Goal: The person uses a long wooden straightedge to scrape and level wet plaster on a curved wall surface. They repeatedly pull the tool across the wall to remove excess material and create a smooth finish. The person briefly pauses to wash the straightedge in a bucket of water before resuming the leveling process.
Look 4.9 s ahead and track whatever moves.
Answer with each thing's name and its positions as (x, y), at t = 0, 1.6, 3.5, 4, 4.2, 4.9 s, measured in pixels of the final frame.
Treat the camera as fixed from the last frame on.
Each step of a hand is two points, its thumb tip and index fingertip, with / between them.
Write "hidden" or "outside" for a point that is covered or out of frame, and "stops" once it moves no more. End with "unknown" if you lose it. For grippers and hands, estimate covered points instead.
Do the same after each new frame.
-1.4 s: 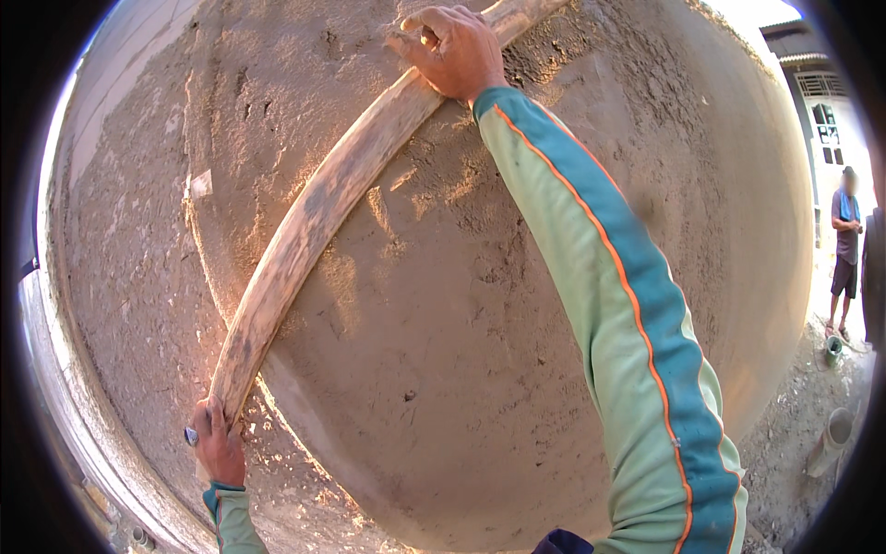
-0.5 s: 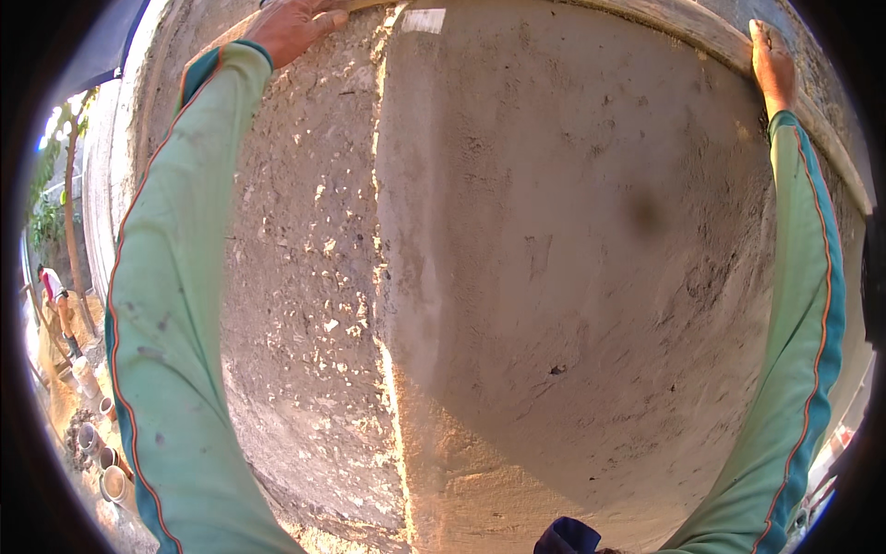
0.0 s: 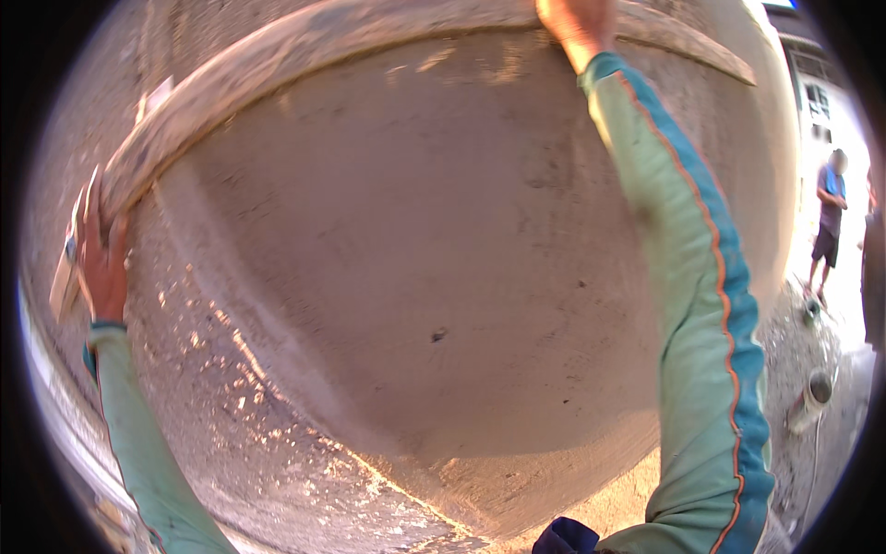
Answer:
long wooden straightedge: (360, 28) (464, 316) (356, 300) (589, 425) (570, 458) outside
left hand: (118, 215)/(95, 177) (263, 444)/(257, 436) (208, 422)/(215, 413) (372, 505)/(341, 511) (369, 510)/(335, 513) outside/(240, 531)
right hand: outside (632, 144)/(636, 105) unknown

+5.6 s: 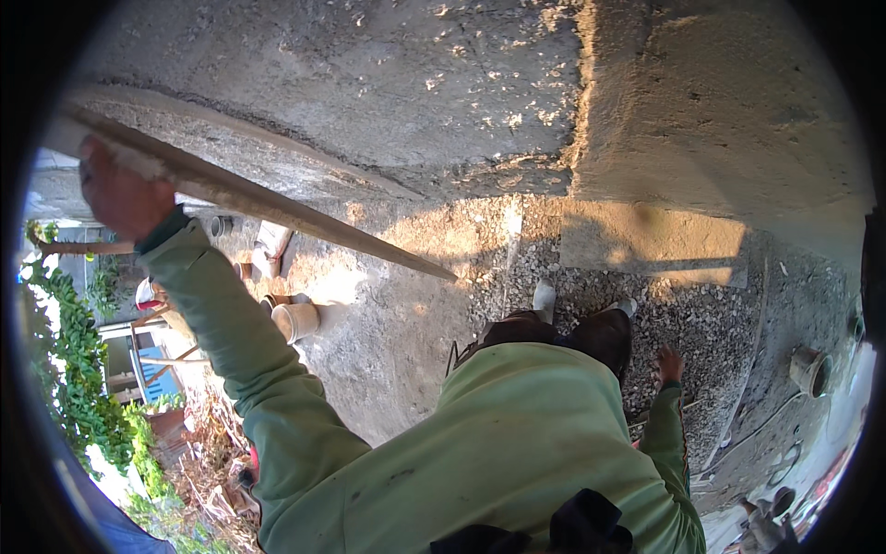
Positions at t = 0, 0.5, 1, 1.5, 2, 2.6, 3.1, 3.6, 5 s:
long wooden straightedge: (263, 202) (306, 196) (314, 208) stops
left hand: (103, 144)/(112, 138) (254, 141)/(235, 144) (578, 307)/(588, 288) (559, 245)/(551, 237) (645, 276)/(637, 262) (766, 303)/(758, 294) (817, 323)/(806, 319) (812, 318)/(805, 311) (796, 369)/(793, 366)
right hand: (655, 357)/(661, 344) (640, 387)/(642, 380) (573, 419)/(574, 413) (572, 430)/(580, 437) (620, 453)/(616, 456) (684, 478)/(678, 477) (733, 451)/(730, 451) (811, 419)/(809, 422) (806, 368)/(805, 365)

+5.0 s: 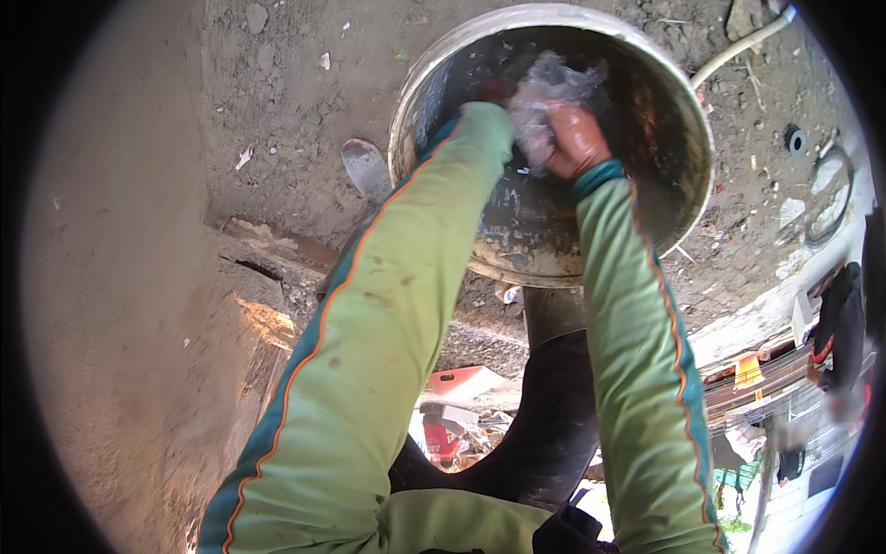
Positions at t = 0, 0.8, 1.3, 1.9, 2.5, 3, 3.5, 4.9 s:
white water bucket: (554, 150) (445, 153) (542, 110) (549, 138) (403, 240) (318, 426) (326, 415) (334, 373)
left hand: (525, 126)/(519, 121) (394, 237)/(405, 173) (324, 363)/(319, 356) (495, 437)/(500, 429) (555, 410)/(560, 403) (476, 455)/(482, 447) (471, 480)/(479, 469) (393, 360)/(418, 354)
right hand: (542, 101)/(528, 100) (451, 112)/(471, 96) (507, 231)/(513, 200) (661, 222)/(646, 178) (437, 283)/(411, 228) (338, 466)/(328, 455) (333, 424)/(333, 419) (353, 393)/(357, 387)

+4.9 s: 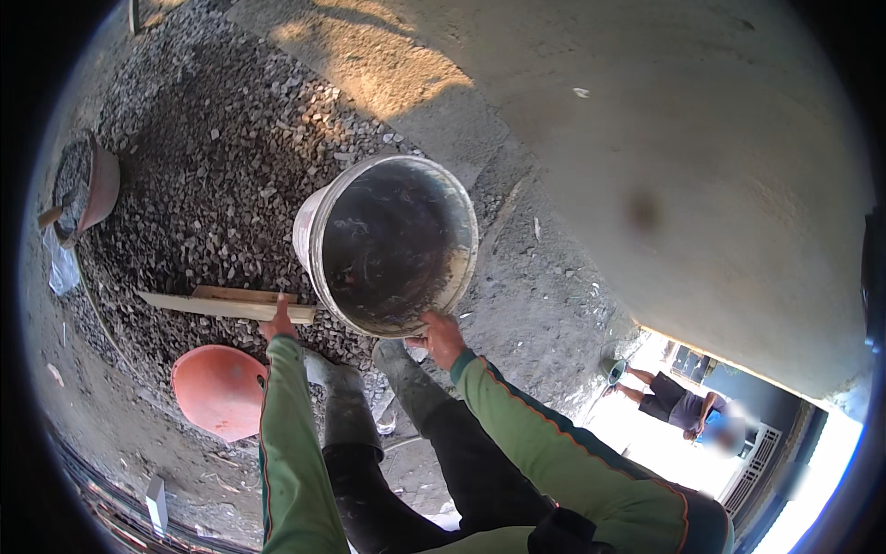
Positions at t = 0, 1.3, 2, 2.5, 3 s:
white water bucket: (388, 245) (395, 279) (420, 289) stops
wooden plastering float: (228, 303) (205, 490) (217, 187) outside (450, 378)
left hand: (281, 296)/(273, 325) outside/(236, 518) unknown
right hand: (421, 314)/(411, 312) (388, 351)/(380, 365) (347, 268)/(371, 221) (336, 133)/(401, 24) (409, 341)/(429, 340)

